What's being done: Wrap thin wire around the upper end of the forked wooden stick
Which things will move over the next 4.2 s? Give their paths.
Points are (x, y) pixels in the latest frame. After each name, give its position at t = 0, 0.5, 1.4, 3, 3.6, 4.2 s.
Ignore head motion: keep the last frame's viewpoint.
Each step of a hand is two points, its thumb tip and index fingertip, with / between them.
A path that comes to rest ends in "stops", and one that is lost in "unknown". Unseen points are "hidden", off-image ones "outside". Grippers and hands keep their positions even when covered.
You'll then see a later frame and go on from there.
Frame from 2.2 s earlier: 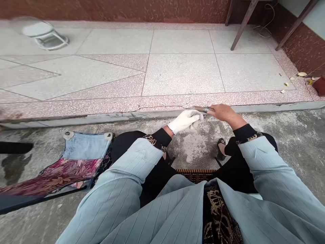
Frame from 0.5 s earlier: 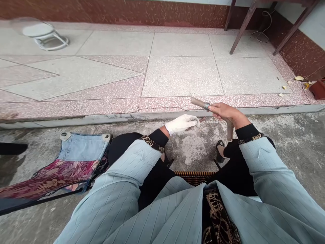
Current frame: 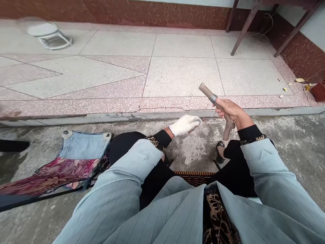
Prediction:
forked wooden stick: (220, 107) (210, 129) (208, 131) (203, 131) (203, 130) (209, 113)
thin metal wire: (213, 99) (203, 130) (203, 133) (198, 132) (197, 131) (199, 109)
thin reddish-brown rod: hidden hidden (195, 126) (187, 127) hidden hidden
left hand: (199, 122)/(200, 126) (195, 123)/(197, 122) (195, 120)/(195, 123) (191, 121)/(190, 124) (193, 124)/(193, 127) (195, 126)/(194, 131)
right hand: (214, 98)/(214, 107) (205, 133)/(210, 134) (204, 136)/(213, 135) (199, 133)/(207, 132) (199, 130)/(206, 134) (201, 109)/(204, 118)

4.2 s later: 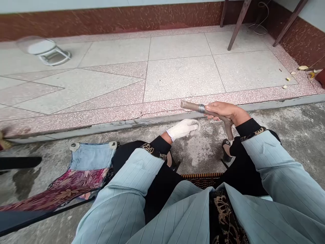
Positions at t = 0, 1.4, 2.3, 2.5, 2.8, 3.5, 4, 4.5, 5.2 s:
forked wooden stick: (211, 112) (212, 113) (211, 121) (211, 126) (212, 110) (212, 108) (210, 118) (209, 125) (204, 112)
thin metal wire: (201, 108) (204, 109) (203, 121) (205, 128) (204, 108) (203, 105) (205, 118) (203, 129) (196, 112)
left hand: (199, 126)/(198, 131) (200, 123)/(199, 128) (198, 120)/(197, 124) (198, 120)/(196, 124) (203, 123)/(202, 129) (203, 121)/(202, 128) (197, 115)/(196, 119) (193, 115)/(192, 118) (199, 120)/(196, 127)
right hand: (203, 109)/(206, 117) (205, 110)/(209, 118) (206, 119)/(214, 124) (206, 128)/(216, 128) (203, 110)/(209, 115) (203, 105)/(209, 111) (207, 119)/(215, 121) (206, 126)/(213, 128) (198, 110)/(205, 117)

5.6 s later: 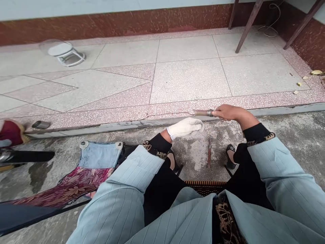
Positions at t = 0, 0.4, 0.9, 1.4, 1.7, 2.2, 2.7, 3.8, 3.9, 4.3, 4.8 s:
forked wooden stick: (216, 114) (217, 125) (219, 110) (216, 132) (216, 113) (216, 136) (216, 109) (207, 115) (210, 109) (220, 100) (206, 113)
thin metal wire: (209, 113) (210, 126) (211, 106) (211, 135) (209, 111) (211, 139) (209, 101) (203, 107) (207, 97) (219, 89) (201, 103)
left hand: (204, 127)/(201, 133) (202, 127)/(200, 130) (204, 125)/(203, 131) (202, 125)/(200, 130) (208, 135)/(205, 139) (203, 128)/(200, 132) (203, 126)/(206, 132) (188, 104)/(197, 115) (190, 105)/(197, 117) (197, 113)/(200, 116) (201, 114)/(197, 116)
right hand: (209, 116)/(219, 119) (212, 126)/(219, 131) (210, 106)/(216, 113) (212, 134)/(223, 133) (208, 112)/(216, 117) (212, 138)/(222, 137) (211, 96)/(208, 108) (207, 102)/(204, 111) (211, 94)/(206, 106) (224, 83)/(216, 97) (198, 114)/(202, 111)

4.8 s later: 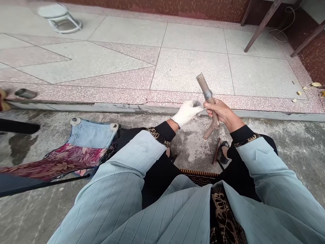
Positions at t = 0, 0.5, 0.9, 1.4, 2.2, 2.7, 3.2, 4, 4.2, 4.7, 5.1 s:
forked wooden stick: (211, 105) (215, 106) (221, 103) (225, 105) (258, 95) (262, 97) (217, 103) (220, 122) (229, 98) (226, 107) (217, 130)
thin metal wire: (208, 95) (212, 96) (218, 93) (222, 94) (261, 82) (265, 85) (215, 92) (214, 122) (225, 88) (220, 101) (211, 132)
left hand: (206, 106)/(200, 108) (198, 100)/(196, 101) (200, 106)/(198, 108) (197, 118)/(201, 115) (176, 113)/(177, 114) (171, 112)/(171, 111) (207, 104)/(213, 104) (206, 121)/(205, 124) (208, 121)/(206, 123) (195, 113)/(196, 114) (197, 109)/(198, 111)
right hand: (204, 104)/(207, 102) (210, 109)/(211, 103) (213, 103)/(217, 100) (218, 105)/(221, 102) (250, 90)/(255, 91) (255, 91)/(260, 95) (208, 101)/(212, 101) (214, 120)/(223, 121) (225, 91)/(222, 100) (226, 96)/(223, 108) (215, 130)/(226, 131)

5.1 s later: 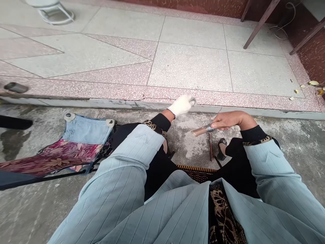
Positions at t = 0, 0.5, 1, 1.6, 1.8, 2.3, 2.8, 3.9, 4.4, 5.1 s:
forked wooden stick: (214, 126) (223, 96) (221, 96) (215, 99) (218, 95) (219, 96) (224, 94) (222, 99) (221, 101) (219, 98)
thin metal wire: (209, 128) (219, 86) (222, 86) (214, 96) (218, 91) (219, 88) (224, 87) (222, 87) (219, 90) (218, 91)
left hand: (194, 105)/(195, 107) (203, 104)/(206, 109) (207, 109)/(208, 111) (206, 109)/(208, 112) (206, 104)/(209, 106) (211, 102)/(210, 106) (206, 99)/(203, 104) (205, 105)/(206, 97) (201, 100)/(203, 100) (207, 106)/(206, 105)
right hand: (212, 126)/(223, 127) (221, 83)/(216, 94) (212, 96)/(215, 93) (206, 109)/(208, 103) (207, 99)/(213, 96) (208, 97)/(214, 95) (213, 95)/(217, 93) (213, 100)/(216, 96) (212, 104)/(215, 98) (210, 105)/(212, 98)

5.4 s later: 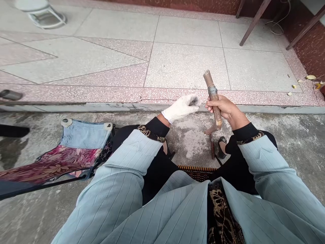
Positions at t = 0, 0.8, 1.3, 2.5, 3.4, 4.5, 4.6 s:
left hand: (199, 109)/(198, 106) (202, 111)/(201, 105) (202, 106)/(202, 103) (199, 98)/(196, 102) (200, 103)/(202, 100) (200, 106)/(200, 107) (200, 105)/(201, 105)
right hand: (205, 104)/(209, 100) (207, 102)/(211, 98) (206, 102)/(208, 100) (201, 101)/(205, 97) (204, 101)/(210, 98) (200, 100)/(207, 96) (200, 99)/(207, 96)

